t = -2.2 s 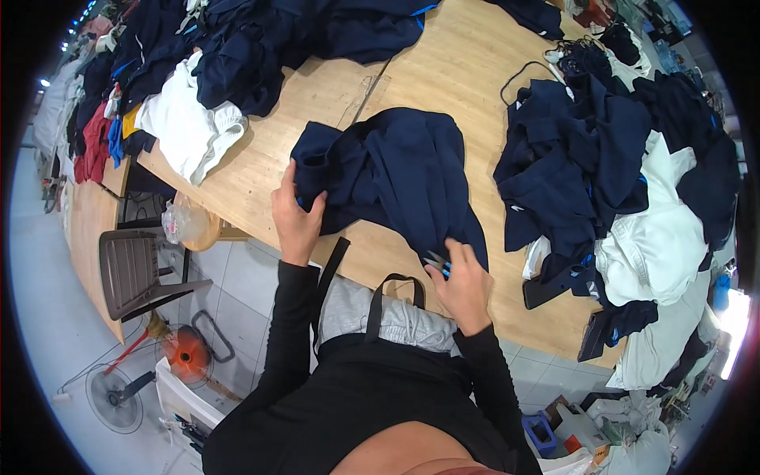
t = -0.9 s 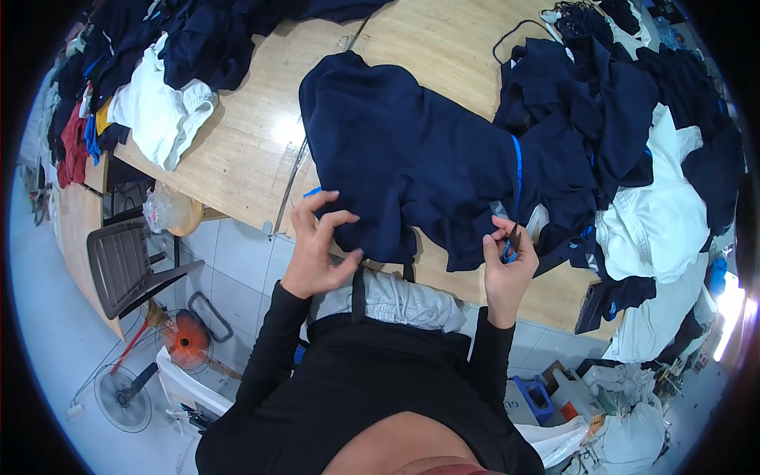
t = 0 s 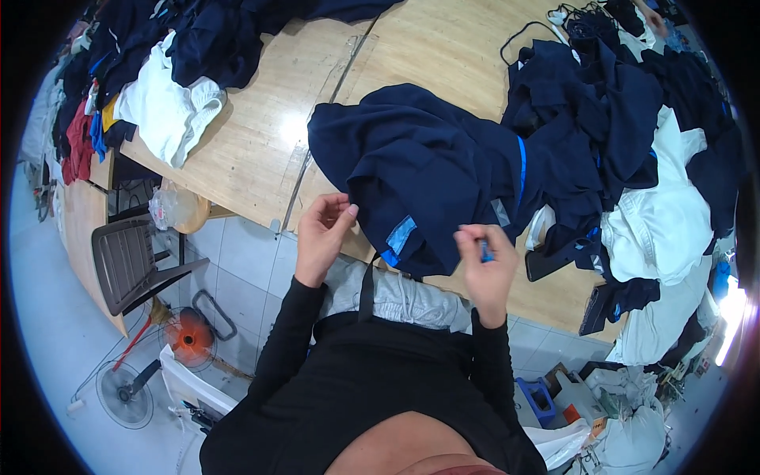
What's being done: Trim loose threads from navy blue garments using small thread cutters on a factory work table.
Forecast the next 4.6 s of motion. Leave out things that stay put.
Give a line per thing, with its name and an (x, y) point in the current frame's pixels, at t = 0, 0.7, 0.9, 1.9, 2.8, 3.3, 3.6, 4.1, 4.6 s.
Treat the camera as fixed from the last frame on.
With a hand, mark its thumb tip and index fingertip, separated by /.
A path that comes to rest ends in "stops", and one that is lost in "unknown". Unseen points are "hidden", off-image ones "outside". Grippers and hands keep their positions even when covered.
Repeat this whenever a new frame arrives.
navy shorts with bright blue trim: (416, 178) (419, 172) (421, 185) (403, 190) (451, 82) (397, 191) (409, 194) (404, 145) (404, 145)
blue thread cutter: (486, 249) (541, 241) (560, 232) (506, 251) (651, 262) (491, 168) (546, 159) (488, 261) (525, 252)
left hand: (355, 208)/(350, 197) (302, 174)/(322, 170) (294, 165)/(306, 172) (286, 218)/(286, 204) (229, 184)/(231, 166) (352, 133)/(327, 112) (284, 136)/(283, 108) (303, 208)/(281, 180) (346, 198)/(337, 171)
right hand: (460, 235)/(468, 231) (543, 233)/(539, 229) (552, 238)/(543, 220) (491, 243)/(484, 233) (632, 244)/(632, 232) (470, 164)/(491, 148) (527, 142)/(536, 133) (485, 255)/(488, 245) (508, 239)/(511, 236)

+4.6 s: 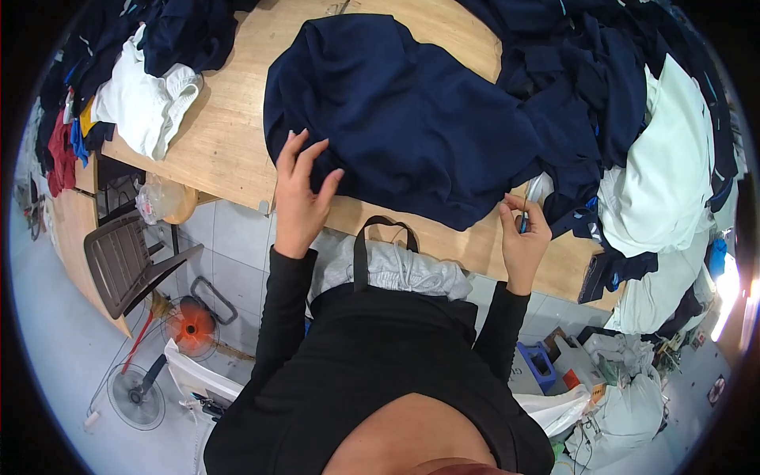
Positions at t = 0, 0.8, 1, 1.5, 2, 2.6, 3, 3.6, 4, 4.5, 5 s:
navy shorts with bright blue trim: (398, 125) (383, 105) (434, 204) (726, 194) stops
blue thread cutter: (524, 220) (410, 191) (487, 206) (623, 242) (553, 216) (470, 193) stops
left hand: (334, 170)/(323, 143) (319, 171)/(281, 164) (311, 182)/(273, 171) (317, 164)/(280, 149) (438, 144)/(444, 113) unknown
right hand: (506, 206)/(509, 203) (430, 190)/(425, 178) (541, 202)/(567, 173) (631, 230)/(636, 227) (478, 191)/(480, 177) (468, 184)/(468, 171) stops

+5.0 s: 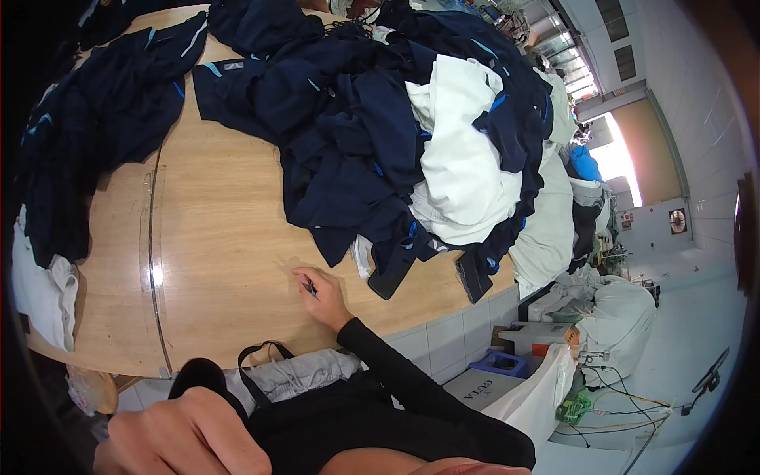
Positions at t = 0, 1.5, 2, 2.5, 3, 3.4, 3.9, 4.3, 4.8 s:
blue thread cutter: (310, 287) (302, 288) (317, 282) (277, 267) (254, 271) (255, 270) (251, 270) (252, 269) (261, 258)
right hand: (303, 284)/(297, 271) (299, 283)/(293, 271) (306, 272)/(300, 270) (262, 259)/(258, 262) (240, 262)/(237, 262) (240, 262)/(236, 263) (239, 263)/(236, 264) (240, 260)/(237, 261) (247, 250)/(242, 244)

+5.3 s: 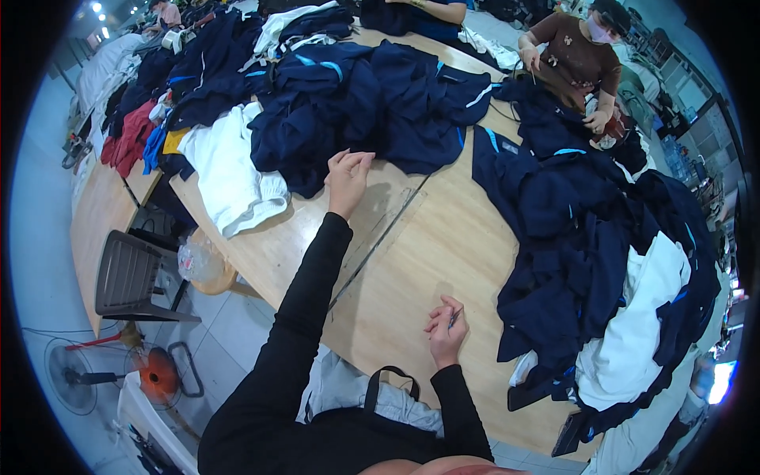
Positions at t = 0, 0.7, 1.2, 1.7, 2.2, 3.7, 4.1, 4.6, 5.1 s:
blue thread cutter: (452, 318) (454, 327) (514, 413) (615, 467) (549, 413) (566, 424) (501, 402) (527, 404) (489, 379)
navy shorts with elastic waistband: (327, 137) (350, 167) (340, 193) (345, 197) (336, 198) (411, 237) (484, 332) (468, 316) (447, 314)
left hand: (370, 163)/(366, 156) (371, 235)/(358, 234) (363, 271)/(353, 273) (360, 271)/(351, 273) (356, 270)/(345, 271) (420, 343)/(430, 286) (413, 356)/(430, 323) (405, 319)/(404, 307) (349, 300)/(353, 283)
right hand: (448, 309)/(441, 302) (448, 313)/(440, 308) (509, 405)/(518, 399) (626, 467)/(632, 439) (541, 401)/(540, 395) (566, 408)/(566, 399) (489, 387)/(496, 380) (518, 392)/(518, 392) (477, 369)/(487, 362)

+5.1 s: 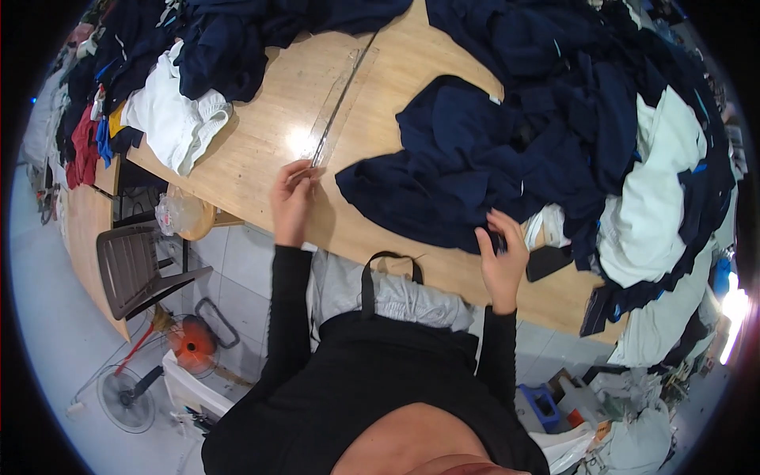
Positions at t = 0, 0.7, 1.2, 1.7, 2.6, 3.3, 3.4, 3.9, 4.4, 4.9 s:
blue thread cutter: (499, 243) (498, 224) (524, 215) (528, 229) (533, 252) (482, 252) (455, 250) (492, 246) (484, 243) (453, 244)
navy shorts with elastic waistband: (433, 172) (433, 176) (426, 155) (410, 146) (406, 165) (408, 156) (411, 151) stops
left hand: (322, 182)/(321, 163) (346, 187)/(361, 167) (406, 200)/(411, 183) (440, 215)/(442, 206) (392, 201)/(401, 194) (413, 176)/(434, 172) (427, 185)/(448, 188) (413, 183)/(432, 183) (423, 192)/(437, 190) (427, 199)/(439, 198)
right hand: (482, 232)/(492, 222) (475, 225)/(488, 210) (513, 218)/(520, 187) (476, 230)/(484, 190) (517, 232)/(518, 219) (453, 230)/(461, 212) (432, 227)/(439, 210) (463, 225)/(462, 234) (453, 228)/(458, 228) (440, 223)/(441, 232)

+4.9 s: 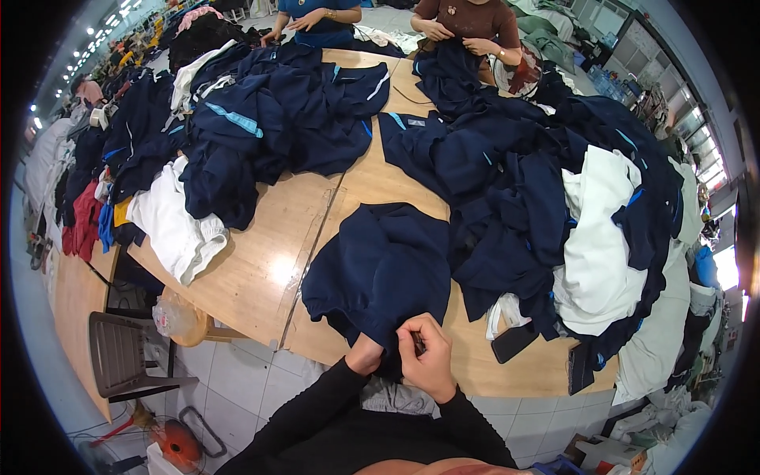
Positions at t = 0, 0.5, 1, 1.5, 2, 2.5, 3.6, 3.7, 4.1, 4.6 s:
blue thread cutter: (418, 343) (420, 343) (419, 344) (424, 341) (421, 333) (435, 328) (421, 347) (432, 342) (421, 336) (414, 335)
left hand: (394, 312)/(405, 310) (395, 314)/(401, 311) (393, 314)/(395, 304) (396, 314)/(396, 300) (403, 318)/(403, 307) (381, 333)/(379, 323) (396, 319)/(395, 317) (394, 317)/(393, 314) (386, 315)/(383, 313) (393, 319)/(388, 317)
right hand: (405, 329)/(407, 335) (398, 328)/(401, 329) (395, 329)/(400, 326) (409, 325)/(413, 333) (399, 323)/(403, 322) (416, 314)/(420, 318) (405, 330)/(408, 328) (415, 326)/(417, 322) (405, 332)/(418, 314) (401, 330)/(410, 316)

